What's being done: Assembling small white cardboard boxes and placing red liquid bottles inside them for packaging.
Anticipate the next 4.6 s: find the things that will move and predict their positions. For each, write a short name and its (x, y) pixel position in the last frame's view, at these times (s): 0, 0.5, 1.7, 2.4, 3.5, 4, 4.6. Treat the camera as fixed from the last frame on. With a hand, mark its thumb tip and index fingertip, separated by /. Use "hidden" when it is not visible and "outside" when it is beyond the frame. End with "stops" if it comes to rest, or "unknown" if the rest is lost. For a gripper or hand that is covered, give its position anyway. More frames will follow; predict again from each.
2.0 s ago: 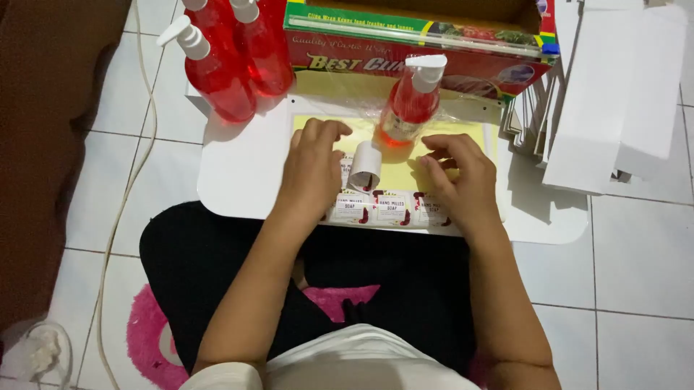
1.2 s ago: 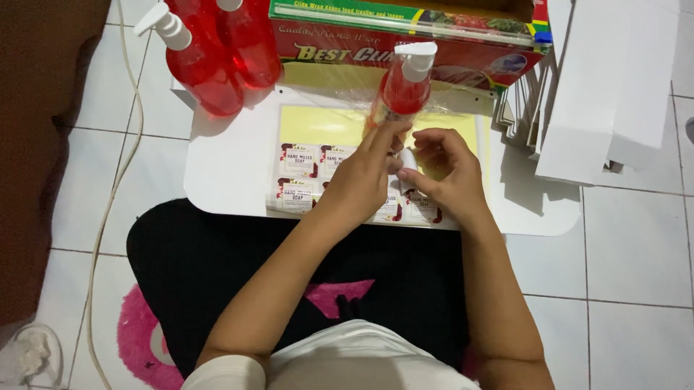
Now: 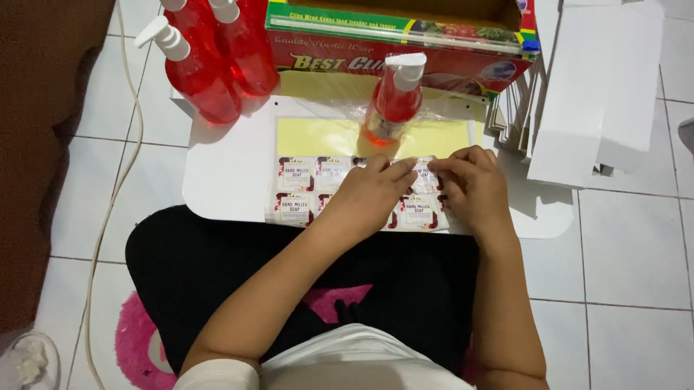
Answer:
sheet of clear cling film: (347, 101) (347, 101) (347, 101) (351, 84) (371, 74) (371, 77) (461, 66)
blue slide cutter: (530, 46) (530, 46) (530, 46) hidden (557, 53) (553, 56) (548, 59)
left hand: (387, 195)/(412, 176) (408, 185)/(405, 179) (327, 91)/(332, 86) (325, 59)/(334, 46) (314, 48)/(311, 35) (313, 56)/(316, 47) (436, 87)/(429, 34)
right hand: (443, 175)/(431, 169) (437, 184)/(432, 164) (436, 167)/(446, 145) (461, 6)/outside (571, 51)/(571, 37) (570, 54)/(570, 40) (564, 58)/(566, 45)

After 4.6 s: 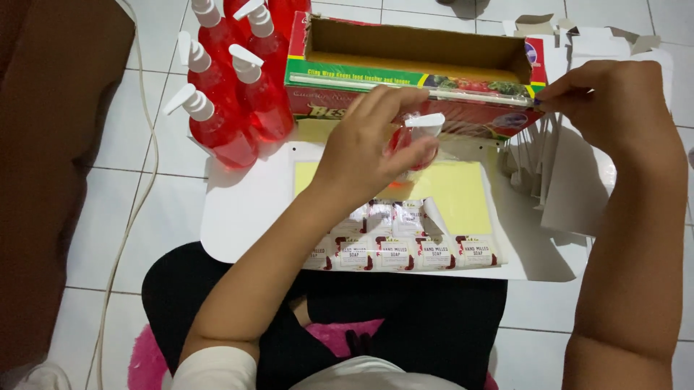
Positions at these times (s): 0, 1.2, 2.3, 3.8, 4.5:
sheet of clear cling film: (455, 125) (455, 125) (455, 125) (366, 134) (364, 134)
blue slide cutter: (538, 103) hidden hidden hidden (305, 79)
left hand: (434, 142)/(426, 96) (340, 110)/(356, 85) (422, 90)/(418, 83) (301, 97)/(315, 54) (317, 123)/(305, 110)
right hand: (551, 103)/(553, 92) (514, 96)/(506, 83) (427, 96)/(444, 73) (432, 100)/(441, 91) (430, 101)/(430, 90)

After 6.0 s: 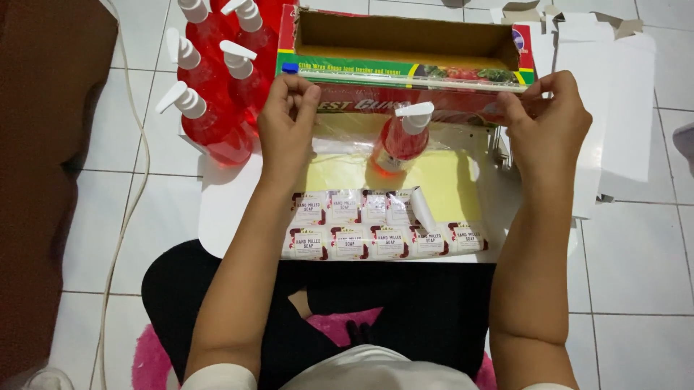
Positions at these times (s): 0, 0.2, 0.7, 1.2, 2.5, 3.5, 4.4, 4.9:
labelled pump bottle of red liquid: (400, 141) (400, 141) (400, 141) (400, 141) (400, 141) (400, 141) (400, 141) (385, 126)
sheet of clear cling film: (407, 121) (408, 122) (404, 120) (403, 123) (388, 126) (405, 143) (423, 139) (376, 131)
left hand: (315, 92)/(314, 92) (318, 93)/(320, 94) (323, 93)/(323, 94) (344, 96)/(326, 103) (334, 99)/(313, 106) (400, 161)/(384, 162) (416, 165)/(419, 138) (451, 152)/(436, 126)
right hand: (508, 97)/(531, 97) (505, 98)/(530, 91) (481, 100)/(508, 86) (459, 109)/(474, 109) (456, 121)/(447, 118) (404, 144)/(420, 116) (408, 158)/(415, 116) (418, 141)/(419, 124)

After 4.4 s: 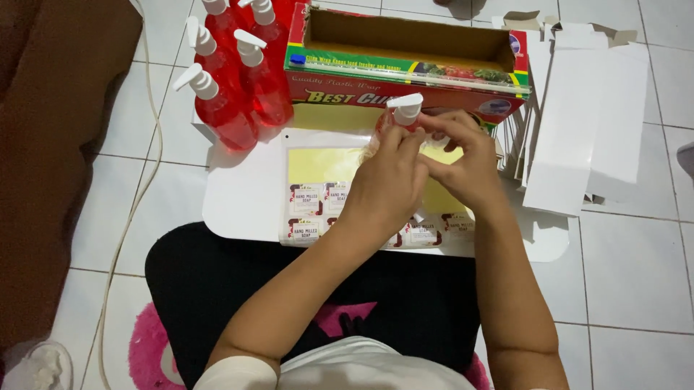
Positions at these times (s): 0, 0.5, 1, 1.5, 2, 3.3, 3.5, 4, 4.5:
sheet of clear cling film: (425, 136) (379, 127) (424, 129) (433, 120) (437, 120) (397, 174) (399, 170) (409, 159) (391, 155)
left hand: (416, 160)/(421, 134) (450, 148)/(437, 122) (418, 134)/(391, 85) (419, 131)/(400, 83) (421, 133)/(408, 85) (424, 127)/(405, 96) (428, 128)/(407, 93) (425, 132)/(394, 73) (414, 194)/(383, 173)
right hand: (409, 154)/(418, 114) (420, 139)/(422, 123) (412, 145)/(420, 113) (451, 124)/(455, 108) (475, 118)/(474, 118) (399, 177)/(404, 165) (398, 185)/(402, 168) (441, 127)/(444, 98) (426, 114)/(429, 84)

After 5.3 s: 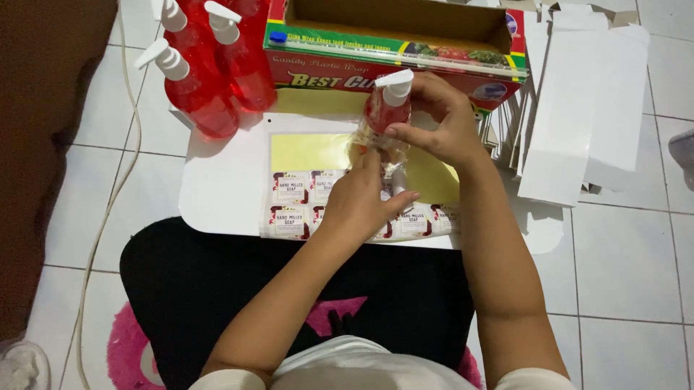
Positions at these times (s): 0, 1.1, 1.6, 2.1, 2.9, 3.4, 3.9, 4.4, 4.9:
sheet of clear cling film: (377, 143) (373, 139) (377, 141) (374, 136) (360, 142) stops
left hand: (413, 195)/(382, 157) (389, 168)/(380, 151) (393, 171)/(382, 168) (390, 166)/(379, 163) (343, 160)/(343, 155) (342, 152)/(346, 148) (349, 151)/(344, 147) (329, 143)/(329, 144) (342, 118)/(339, 119)
right hand: (387, 137)/(392, 90) (381, 133)/(387, 86) (410, 221)/(408, 184) (398, 209)/(396, 203) (401, 219)/(389, 201) (412, 127)/(428, 73) (371, 119)/(373, 71) (383, 117)/(372, 93) (386, 116)/(372, 92)

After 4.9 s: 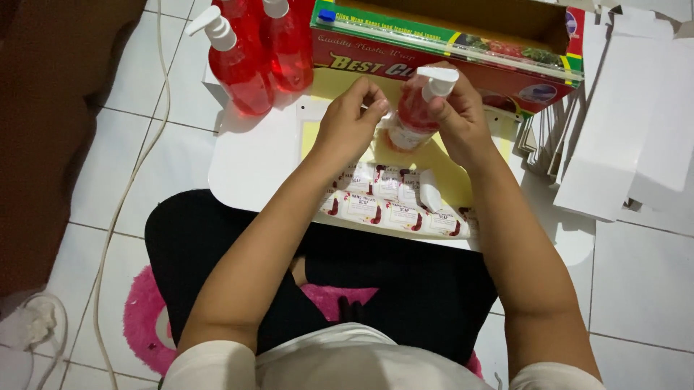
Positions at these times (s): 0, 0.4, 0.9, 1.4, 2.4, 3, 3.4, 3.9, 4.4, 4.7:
labelled pump bottle of red liquid: (418, 110) (420, 111) (422, 113) (436, 103) (452, 93) (449, 92) (440, 103) (434, 121) stops
sheet of clear cling film: (401, 130) (405, 129) (409, 132) (411, 121) (422, 113) (419, 113) (412, 121) (411, 135) stops
left hand: (382, 106)/(379, 107) (391, 103)/(381, 92) (396, 108)/(397, 102) (403, 153)/(382, 136) (389, 138)/(386, 139) (396, 152)/(377, 134) (387, 151)/(371, 132) (359, 144)/(361, 103) (385, 137)/(392, 131) (382, 144)/(393, 135)
right hand: (434, 105)/(419, 81) (398, 137)/(414, 85) (402, 138)/(418, 83) (413, 114)/(424, 86) (455, 98)/(460, 59) (450, 101)/(456, 58) (439, 115)/(448, 74) (420, 132)/(433, 102) (425, 137)/(435, 108) (421, 133)/(430, 103)

